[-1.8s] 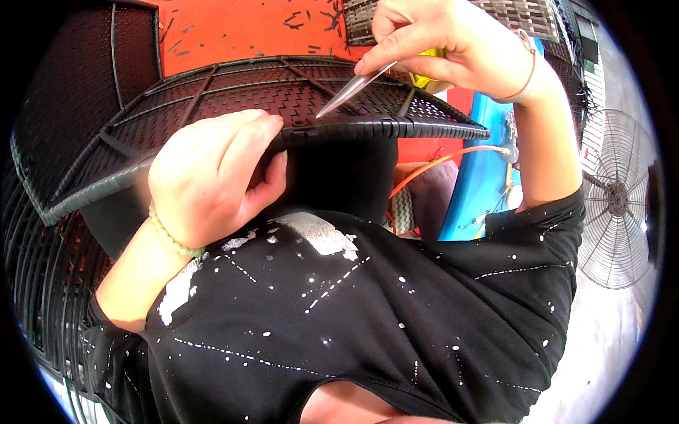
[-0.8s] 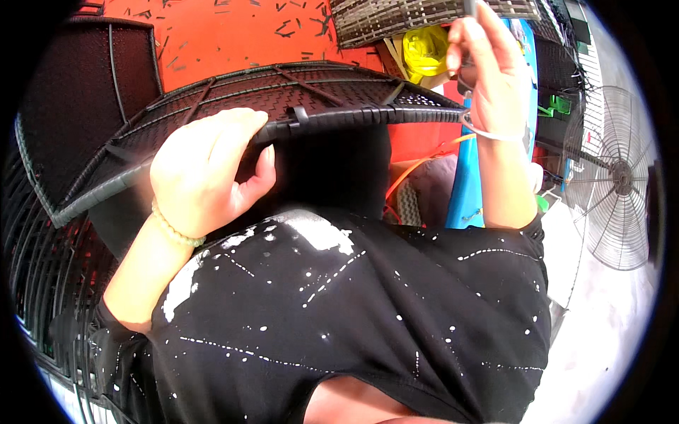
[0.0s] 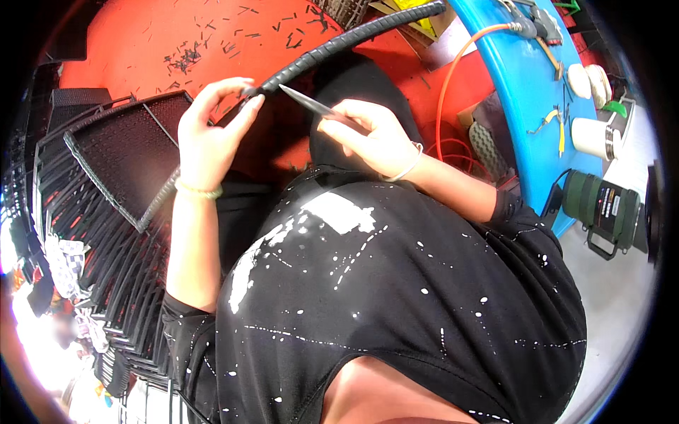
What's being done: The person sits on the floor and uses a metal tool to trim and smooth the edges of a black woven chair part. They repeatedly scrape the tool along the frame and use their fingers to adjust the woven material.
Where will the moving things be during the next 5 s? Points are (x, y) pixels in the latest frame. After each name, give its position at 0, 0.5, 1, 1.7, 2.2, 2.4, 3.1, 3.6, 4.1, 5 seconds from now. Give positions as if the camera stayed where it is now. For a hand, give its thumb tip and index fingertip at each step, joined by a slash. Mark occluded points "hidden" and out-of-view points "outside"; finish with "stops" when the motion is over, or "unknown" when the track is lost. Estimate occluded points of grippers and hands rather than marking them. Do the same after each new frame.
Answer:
pointed metal tool: (312, 104) (300, 86) (307, 43) (537, 65) (547, 106) stops
black woven chair panel: (260, 93) (257, 92) (258, 86) (282, 66) (259, 83) (259, 81) (259, 96) (247, 102) (249, 98) (254, 88)
left hand: (251, 104)/(248, 92) (275, 128)/(268, 124) (268, 119)/(262, 117) (280, 98)/(263, 109) (281, 99)/(260, 120) (275, 99)/(255, 120) (248, 97)/(225, 122) (228, 61)/(208, 82) (255, 66)/(244, 83) (257, 52)/(251, 60)
right hand: (322, 129)/(324, 132) (305, 113)/(307, 113) (314, 64)/(315, 55) (528, 70)/(530, 72) (356, 29)/(354, 13) (267, 58)/(279, 54) (261, 69)/(282, 63) (268, 100)/(293, 78) (278, 91)/(284, 77) (276, 80)/(266, 66)

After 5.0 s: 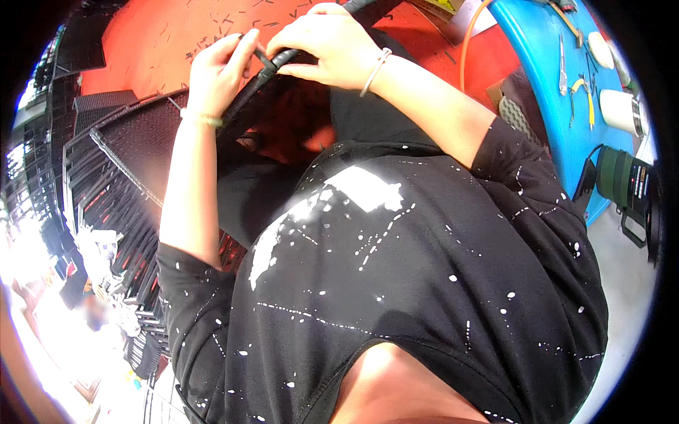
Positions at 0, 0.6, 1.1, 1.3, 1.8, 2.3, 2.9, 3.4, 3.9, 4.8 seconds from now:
black woven chair panel: (265, 76) (274, 73) (271, 74) (272, 72) (268, 74) (272, 67) (265, 74) (275, 64) (280, 74) (278, 74)
left hand: (262, 43)/(259, 52) (282, 96)/(285, 87) (274, 99)/(267, 82) (264, 74)/(242, 62) (269, 75)/(250, 75) (266, 92)/(260, 71) (301, 102)/(299, 73) (284, 73)/(292, 87) (260, 64)/(276, 92) (260, 78)/(261, 75)
right hand: (285, 66)/(273, 55) (293, 92)/(284, 78) (297, 97)/(294, 89) (298, 97)/(295, 90) (298, 100)/(297, 93) (291, 100)/(291, 91) (300, 105)/(300, 95) (259, 27)/(271, 23) (260, 37)/(269, 34) (263, 34)/(269, 29)

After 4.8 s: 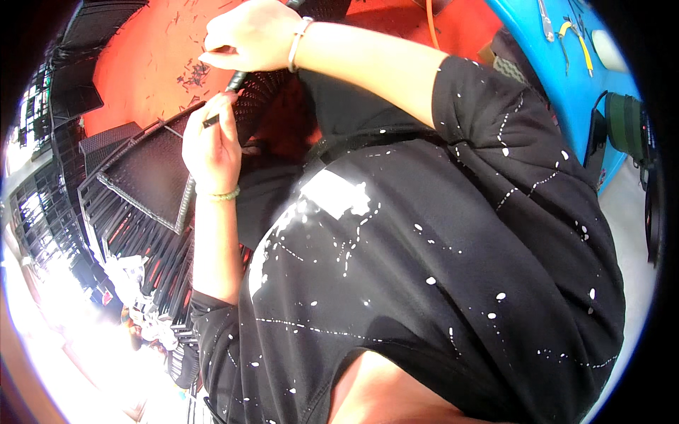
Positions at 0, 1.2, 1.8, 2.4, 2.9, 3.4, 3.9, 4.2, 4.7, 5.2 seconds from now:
left hand: (227, 102)/(228, 99) (203, 73)/(216, 80) (225, 76)/(228, 84) (226, 84)/(229, 87) (227, 93)/(230, 84) (227, 91)/(227, 83) (227, 90)/(234, 85) (228, 91)/(238, 85) (232, 87)/(238, 82) (232, 86)/(233, 81)
right hand: (219, 61)/(224, 54) (253, 110)/(240, 97) (253, 110)/(242, 98) (255, 114)/(242, 102) (255, 115)/(242, 101) (255, 117)/(241, 102) (257, 118)/(241, 101) (255, 99)/(252, 89) (246, 90)/(249, 97) (250, 89)/(252, 101)

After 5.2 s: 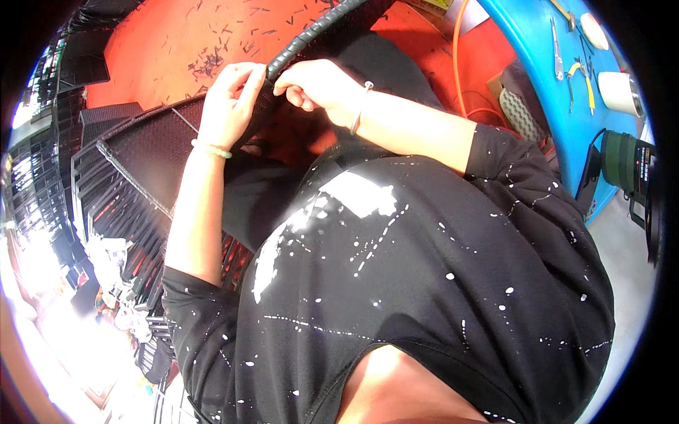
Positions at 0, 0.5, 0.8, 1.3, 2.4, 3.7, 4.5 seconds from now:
black woven chair panel: (269, 78) (271, 81) (273, 79) (277, 77) (287, 66) (278, 79) (274, 79)
left hand: (260, 74)/(261, 71) (263, 77)/(265, 75) (265, 74)/(268, 77) (268, 73)/(270, 74) (279, 65)/(278, 65) (281, 71)/(268, 56) (274, 46)/(262, 37)
right hand: (278, 81)/(278, 94) (282, 79)/(281, 96) (282, 79)/(283, 97) (284, 77)/(288, 93) (295, 72)/(295, 80) (288, 54)/(281, 44) (275, 37)/(274, 31)

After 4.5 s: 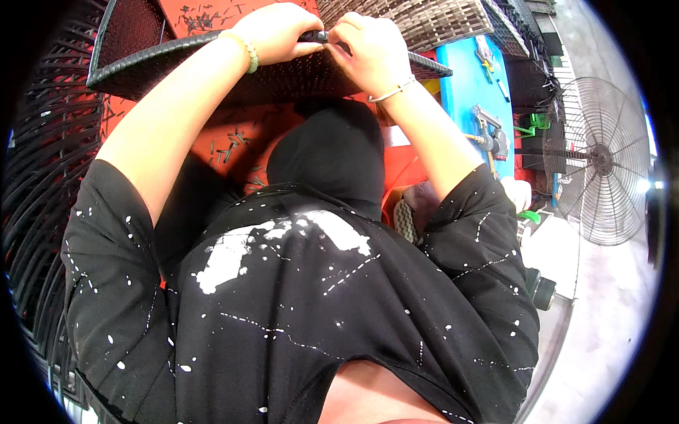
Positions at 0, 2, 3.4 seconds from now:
black woven chair panel: (281, 72) (286, 55) (267, 84)
left hand: (313, 49)/(311, 34) (300, 6)/(296, 0) (274, 50)/(275, 51)
right hand: (329, 45)/(337, 41) (316, 15)/(316, 2) (292, 64)/(292, 46)

